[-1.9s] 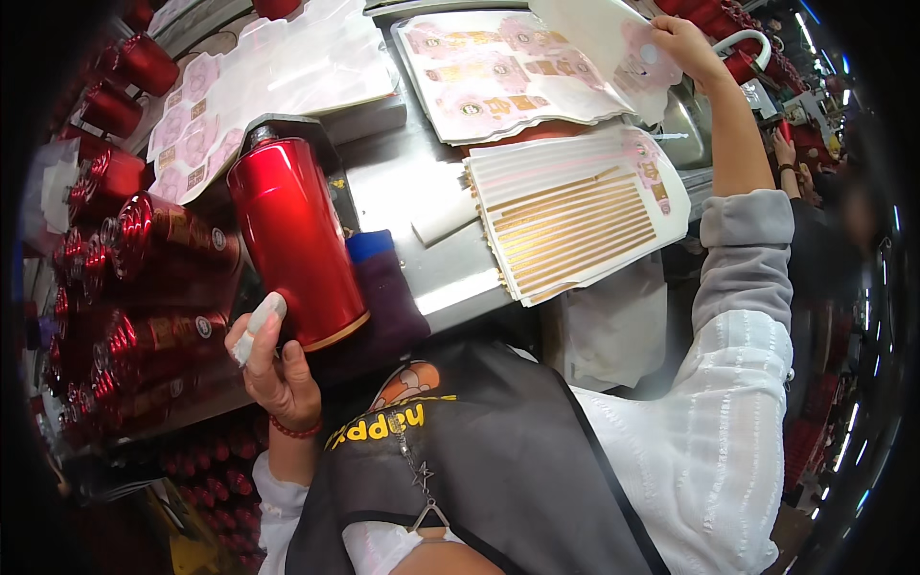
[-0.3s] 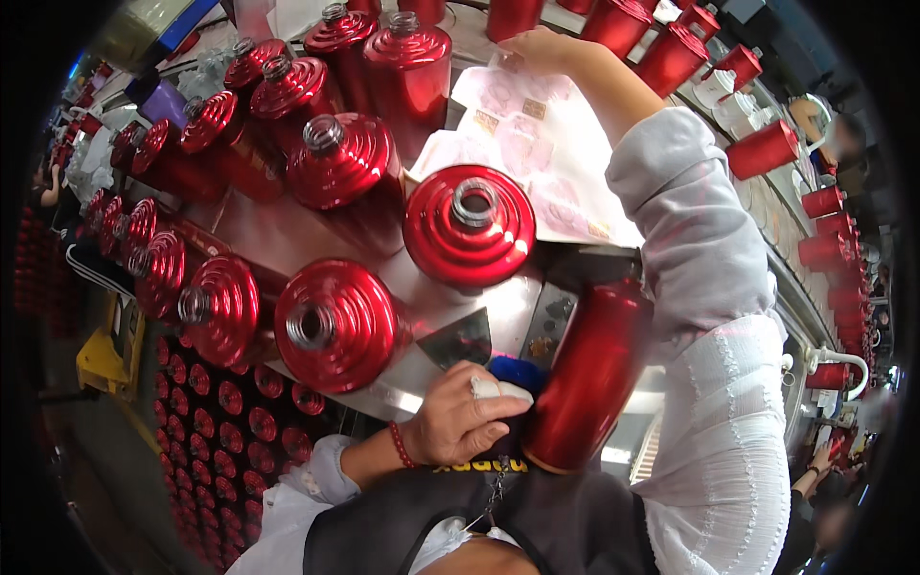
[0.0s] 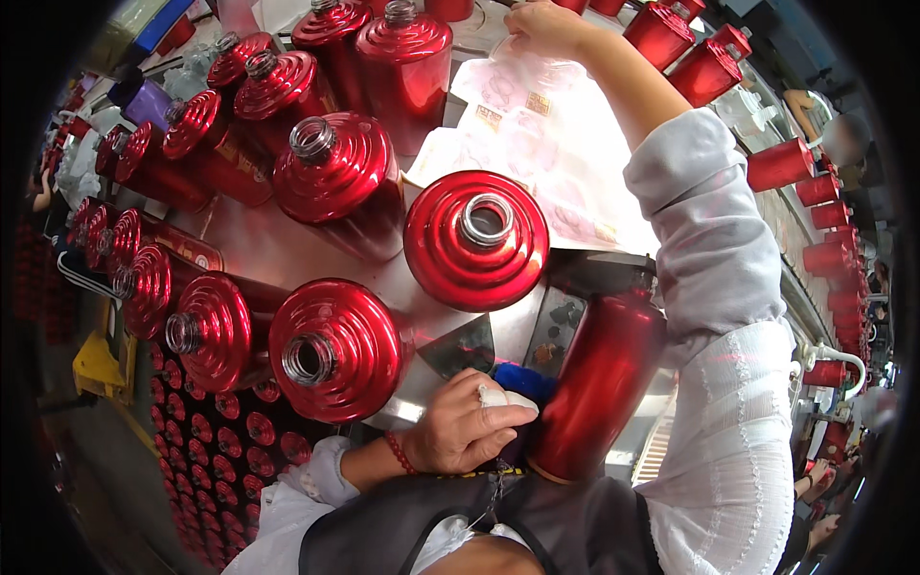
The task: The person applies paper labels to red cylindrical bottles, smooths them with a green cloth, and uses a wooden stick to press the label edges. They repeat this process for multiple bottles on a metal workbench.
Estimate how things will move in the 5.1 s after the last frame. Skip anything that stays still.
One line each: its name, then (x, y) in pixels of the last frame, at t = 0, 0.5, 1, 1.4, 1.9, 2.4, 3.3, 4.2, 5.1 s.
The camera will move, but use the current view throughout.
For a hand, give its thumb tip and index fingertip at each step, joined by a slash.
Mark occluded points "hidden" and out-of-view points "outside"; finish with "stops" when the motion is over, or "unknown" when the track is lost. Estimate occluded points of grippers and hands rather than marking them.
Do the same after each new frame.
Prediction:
red cylindrical bottle: (597, 382) (597, 382) (594, 380) (600, 379) (614, 420) (639, 460) stops
white decal backing sheet: (543, 148) (599, 151) stops
decal with square gold seal: hidden (606, 57) (642, 132) (726, 348) (653, 408) (682, 435) (694, 429) (684, 429) (647, 434)
left hand: (516, 433)/(532, 412) (516, 425)/(530, 403) (534, 459)/(549, 363) (539, 446)/(581, 363) (569, 480)/(590, 350) (651, 465)/(668, 405) (684, 440)/(697, 436) (663, 432)/(676, 432) (635, 423)/(649, 421)
right hand: (516, 53)/(520, 43) (627, 29)/(639, 41) (641, 119)/(649, 121) (747, 347)/(767, 347) (667, 412)/(690, 395) (685, 449)/(703, 440) (649, 451)/(661, 437) (659, 488)/(702, 386) (639, 464)/(651, 440)

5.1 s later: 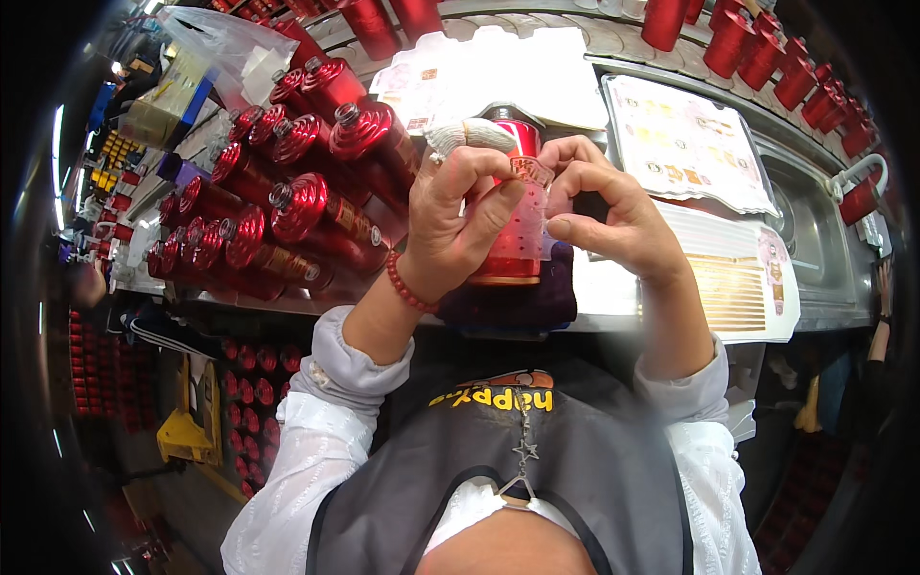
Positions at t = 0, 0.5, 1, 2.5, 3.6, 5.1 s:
red cylindrical bottle: (512, 208) (512, 208) (512, 208) (494, 195) (501, 202) (500, 203)
decal with square gold seal: (528, 198) (529, 210) (522, 218) (495, 194) stops
green scraper card: (589, 206) (622, 227) hidden hidden hidden hidden
left hand: (504, 190)/(504, 176) (510, 198)/(502, 187) (506, 211)/(498, 203) (501, 238)/(496, 172) (473, 214)/(476, 164) (480, 229)/(487, 167)
right hand: (548, 236)/(558, 218) (579, 247)/(596, 234) (535, 212)/(549, 199) (533, 238)/(517, 181) (531, 236)/(524, 183) (532, 233)/(524, 172)

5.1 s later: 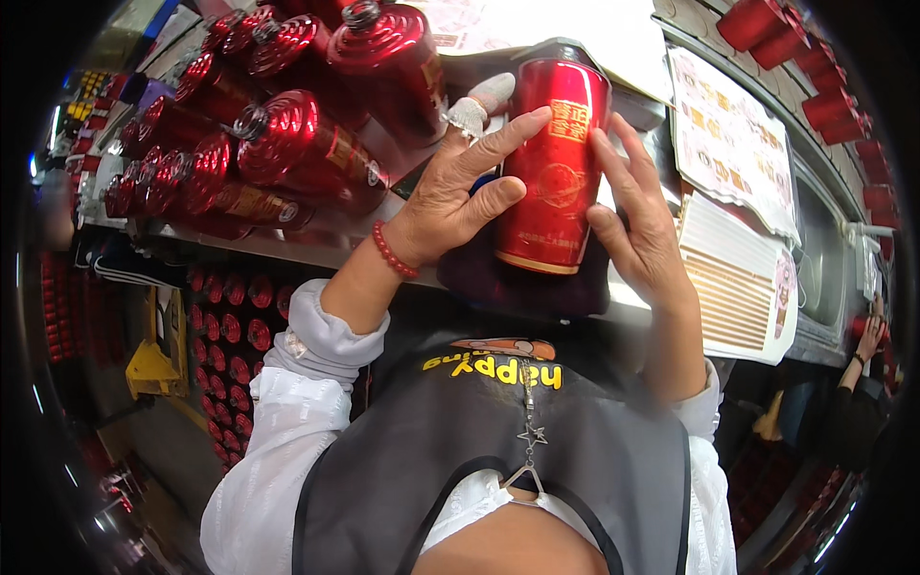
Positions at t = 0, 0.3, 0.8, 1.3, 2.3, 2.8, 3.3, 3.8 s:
dark green scraper card: (410, 181) (410, 181) (410, 181) (410, 181) (410, 181) (450, 178) (425, 168) (458, 163)
green scraper card: hidden hidden hidden hidden (610, 200) (571, 221) (530, 243) (625, 214)
left hand: (528, 197)/(549, 117) (541, 218)/(558, 131) (540, 222)/(562, 134) (547, 217)/(562, 122) (486, 175)/(485, 107) (441, 210)/(436, 160) (406, 172)/(408, 153) (458, 151)/(458, 129)
right hand: (580, 208)/(588, 134) (568, 222)/(579, 147) (572, 221)/(579, 148) (576, 212)/(586, 139) (599, 189)/(605, 154) (581, 133)/(582, 112) (544, 256)/(553, 244) (626, 183)/(624, 178)

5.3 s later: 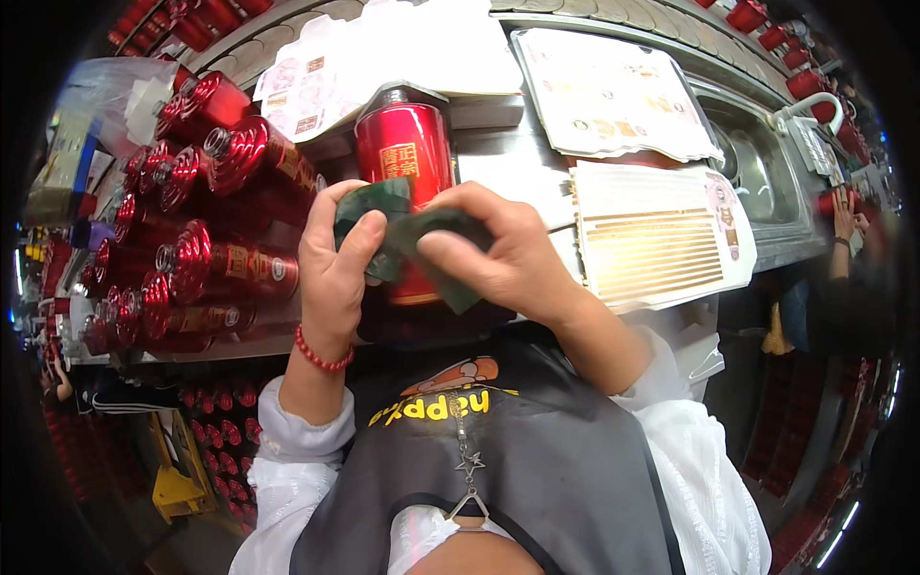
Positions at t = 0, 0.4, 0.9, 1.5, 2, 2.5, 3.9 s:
decal with square gold seal: (402, 172) (402, 172) (402, 172) (413, 194) hidden hidden hidden
decal with large gold characters and green emblem: hidden hidden hidden hidden (534, 162) (424, 194) (417, 193)
dark green scraper card: (371, 223) (324, 255) (337, 317) hidden hidden hidden hidden
green scraper card: (443, 252) (501, 212) hidden hidden hidden hidden hidden
left hand: (356, 207)/(351, 181) (287, 223)/(315, 231) (315, 251)/(342, 290) (407, 311)/(372, 225) (422, 291)/(375, 210) (435, 273)/(413, 193) (413, 254)/(397, 175)
right hand: (433, 235)/(435, 211) (514, 227)/(491, 203) (691, 87)/(695, 86) (667, 44)/(673, 43) (581, 47)/(604, 36) (430, 127)/(436, 117) (449, 211)/(419, 147)

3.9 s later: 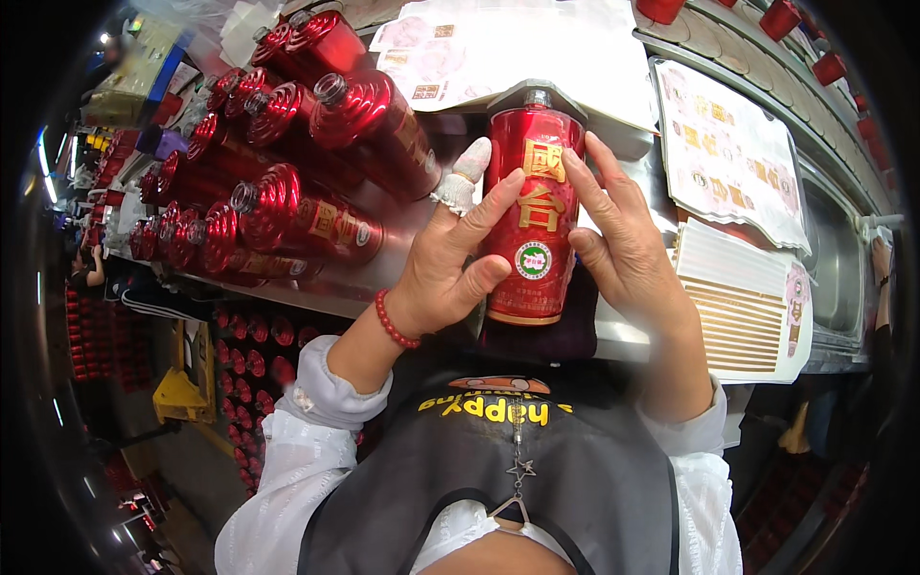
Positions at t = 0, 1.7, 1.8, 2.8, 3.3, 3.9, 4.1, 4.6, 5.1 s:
left hand: (520, 270)/(524, 183) (535, 231)/(532, 146) (536, 231)/(533, 146) (528, 247)/(528, 143) (525, 268)/(534, 145) (526, 271)/(530, 142) (524, 265)/(518, 137) (521, 208)/(562, 145) (530, 203)/(562, 161)
right hand: (562, 234)/(554, 161) (556, 226)/(562, 147) (556, 226)/(562, 146) (560, 242)/(571, 151) (549, 277)/(565, 156) (550, 286)/(567, 156) (550, 284)/(565, 157) (568, 269)/(586, 151) (553, 101)/(554, 73)

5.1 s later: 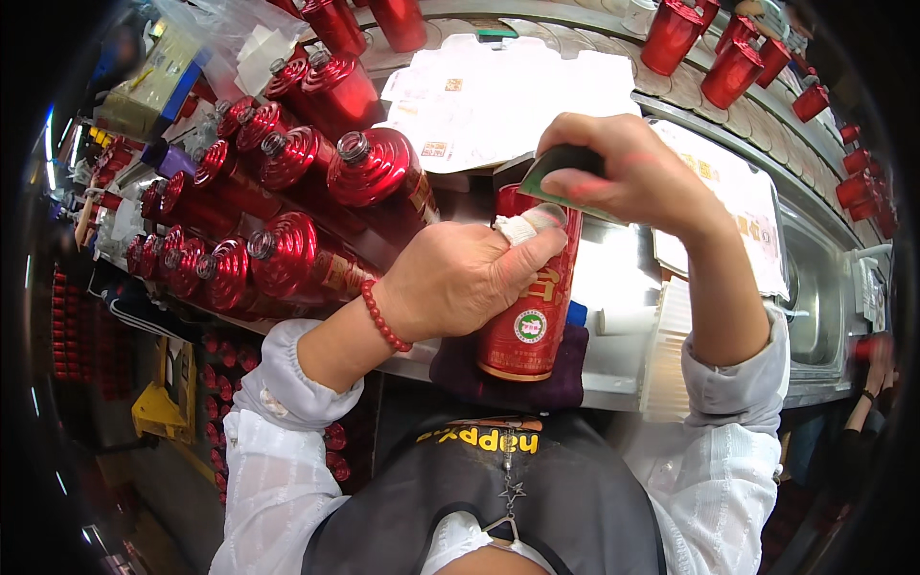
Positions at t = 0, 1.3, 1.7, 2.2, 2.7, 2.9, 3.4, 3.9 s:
decal with large gold characters and green emblem: (539, 287) (537, 274) (537, 274) (537, 274) (537, 274) (537, 274) (537, 285) (542, 264)
dark green scraper card: hidden (461, 246) (453, 266) (449, 309) (461, 263) (452, 298) (445, 271) (439, 251)
green scraper card: (563, 178) (529, 317) (607, 297) (586, 333) (580, 308) (580, 308) (580, 309) (512, 290)
left hand: (529, 270)/(561, 233) (465, 235)/(464, 218) (466, 257)/(465, 241) (462, 301)/(456, 281) (435, 239)/(460, 231) (438, 230)/(479, 211) (537, 268)/(574, 227) (402, 204)/(450, 219)
right hand: (557, 174)/(560, 146) (549, 282)/(555, 270) (609, 266)/(601, 274) (585, 306)/(588, 307) (582, 281)/(584, 281) unknown

